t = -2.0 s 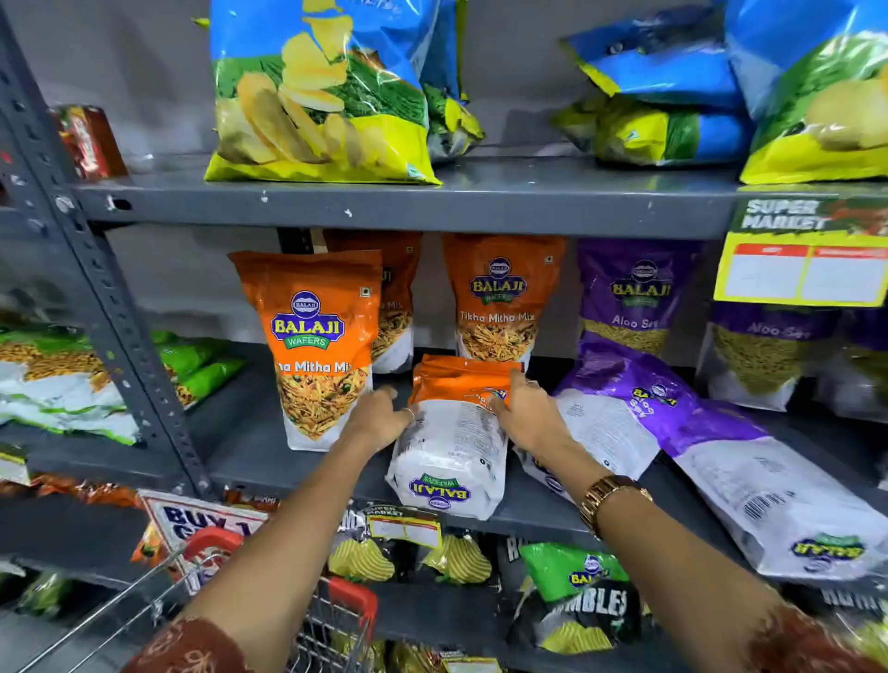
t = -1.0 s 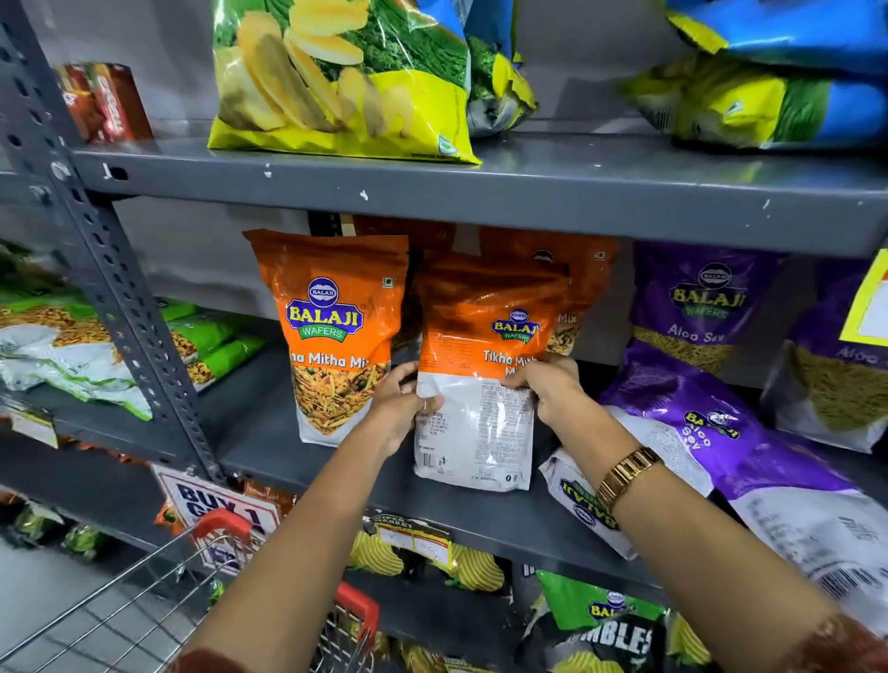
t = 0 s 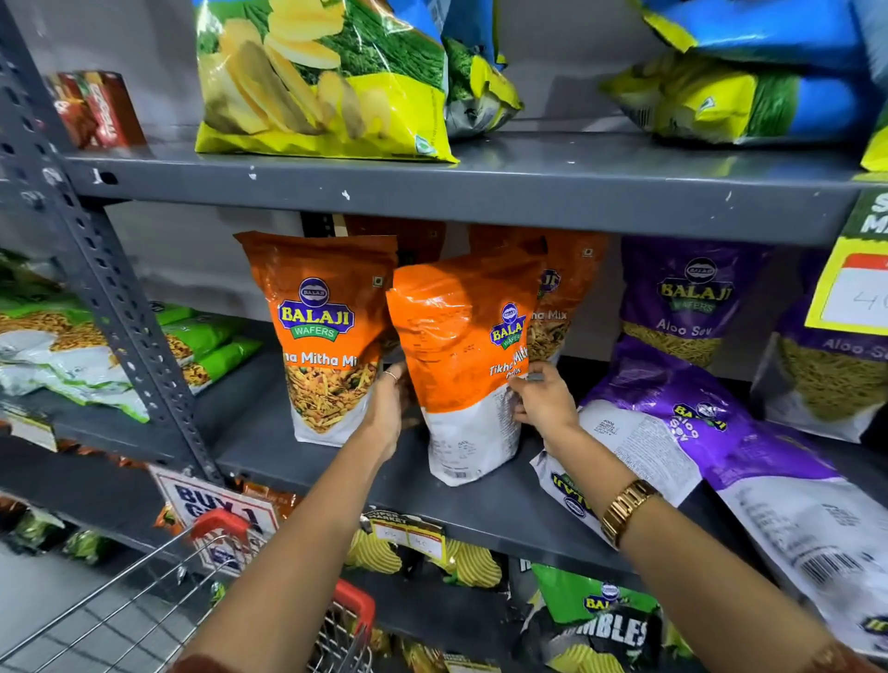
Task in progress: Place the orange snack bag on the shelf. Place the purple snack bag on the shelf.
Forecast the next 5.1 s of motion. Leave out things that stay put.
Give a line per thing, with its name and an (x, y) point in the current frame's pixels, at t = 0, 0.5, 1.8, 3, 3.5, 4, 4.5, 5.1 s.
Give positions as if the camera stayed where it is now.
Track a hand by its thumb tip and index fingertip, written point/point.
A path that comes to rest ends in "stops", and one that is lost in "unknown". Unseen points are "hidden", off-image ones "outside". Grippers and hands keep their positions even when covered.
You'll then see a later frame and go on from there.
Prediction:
purple Aloo Sev snack bag: (647, 433) (647, 433) (647, 433) (643, 449) (650, 391) (656, 392) (640, 404) (662, 391)
left hand: (403, 361)/(432, 364) (443, 358)/(470, 371) (434, 400)/(410, 400) (595, 441)/(568, 440) (608, 469)/(580, 416) (574, 394)/(607, 410) (581, 437)/(605, 434) (620, 412)/(569, 389)
right hand: (506, 378)/(516, 373) (503, 392)/(491, 394) (513, 365)/(496, 393) (642, 468)/(650, 479) (666, 477)/(697, 434) (690, 465)/(714, 460) (680, 424)/(678, 419) (690, 441)/(665, 438)

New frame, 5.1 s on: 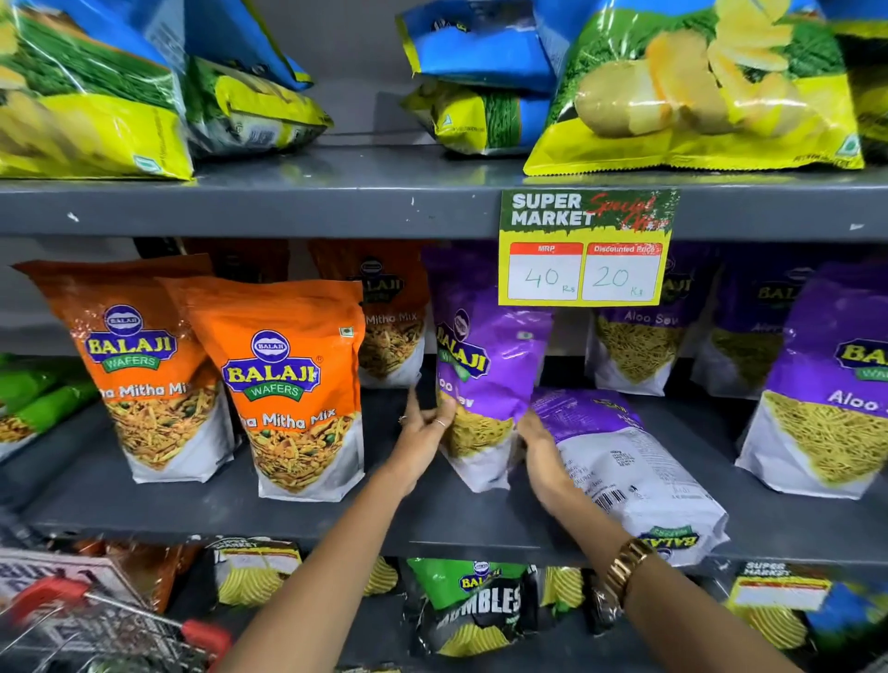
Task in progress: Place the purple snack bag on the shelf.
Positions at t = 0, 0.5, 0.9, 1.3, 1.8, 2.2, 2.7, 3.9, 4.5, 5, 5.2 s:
purple Aloo Sev snack bag: (627, 472) (627, 472) (627, 472) (607, 470) (600, 462) (625, 370) (632, 381) (652, 378) (645, 378) (671, 385) (674, 383)
left hand: (452, 399)/(416, 385) (461, 406)/(433, 401) (459, 412)/(428, 406) (553, 448)/(551, 468) (628, 455)/(588, 464) (618, 430)/(595, 392) (578, 390)/(611, 397) (642, 409)/(587, 387) (628, 431)/(610, 427) (620, 334)/(585, 324) (608, 290)/(596, 294)
right hand: (514, 416)/(496, 416) (542, 380)/(520, 403) (572, 378)/(565, 394) (633, 413)/(640, 425) (626, 435)/(640, 444) (677, 404)/(701, 376) (705, 421)/(719, 407) (689, 444)/(687, 425) (700, 429)/(676, 420) (781, 344)/(777, 346) (787, 303)/(803, 303)

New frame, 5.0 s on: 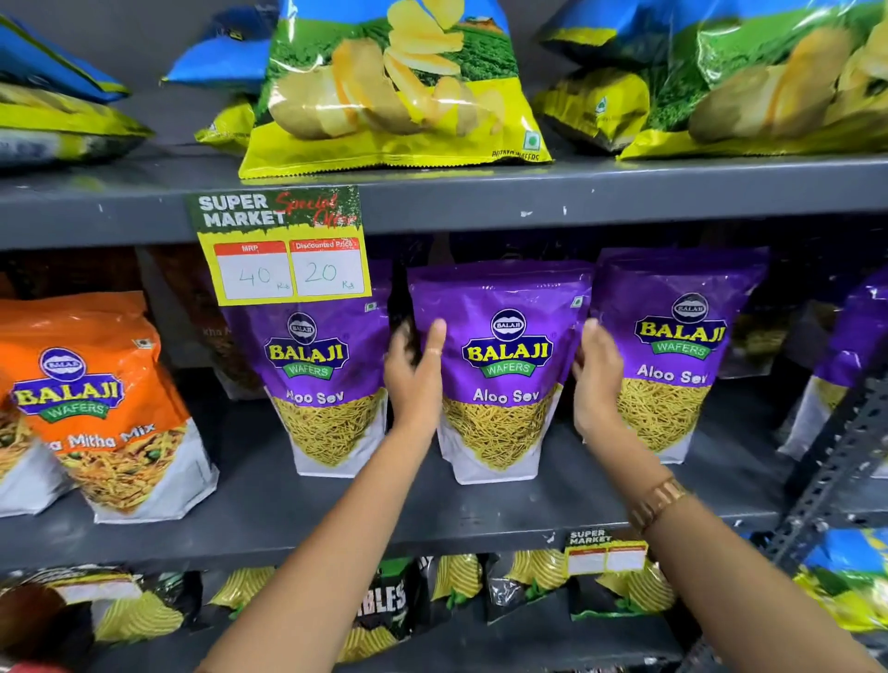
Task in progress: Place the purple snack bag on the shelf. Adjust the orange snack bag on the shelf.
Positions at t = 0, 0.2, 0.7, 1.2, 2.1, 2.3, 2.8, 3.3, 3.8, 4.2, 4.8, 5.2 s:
left hand: (435, 327)/(414, 319) (421, 285)/(417, 290) (447, 357)/(439, 355) (475, 400)/(452, 380) (293, 367)/(263, 371) (307, 378)/(259, 369) (308, 411)/(286, 395) (227, 312)/(235, 319) (225, 319)/(237, 332) (259, 396)/(300, 409) (72, 427)/(86, 433) (88, 421)/(64, 416)
right hand: (582, 325)/(575, 327) (585, 287)/(587, 286) (575, 355)/(558, 352) (537, 384)/(537, 373) (404, 368)/(410, 353) (351, 390)/(401, 347) (346, 427)/(381, 387) (393, 307)/(389, 306) (403, 317)/(394, 322) (380, 394)/(387, 392) (237, 426)/(236, 405) (118, 463)/(184, 400)

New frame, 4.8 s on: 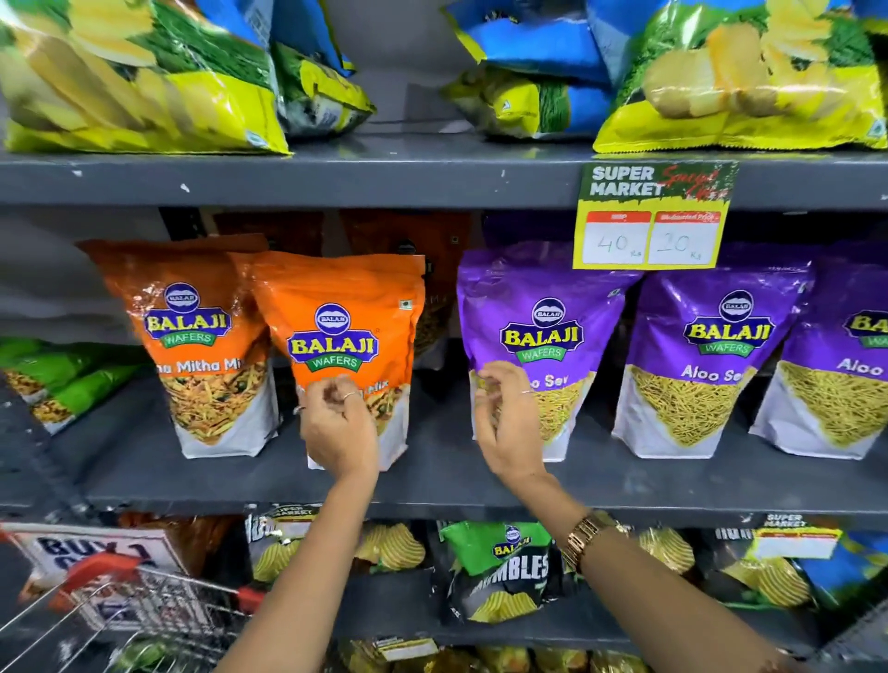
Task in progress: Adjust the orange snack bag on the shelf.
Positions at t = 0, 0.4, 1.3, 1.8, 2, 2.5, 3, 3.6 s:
orange Balaji snack bag: (341, 358) (344, 358) (359, 351) stops
left hand: (337, 378)/(338, 384) (332, 374)/(290, 369) (284, 293)/(286, 294) (210, 305)/(228, 311) (153, 322)/(162, 323) (178, 354)/(199, 360) (162, 379)/(194, 377) (157, 388)/(190, 381)
right hand: (480, 388)/(477, 369) (362, 414)/(399, 362) (443, 309)/(442, 314) (421, 326)/(446, 304) (349, 341)/(355, 322) (240, 388)/(282, 344) (230, 421)/(266, 387) (225, 422)/(263, 386)

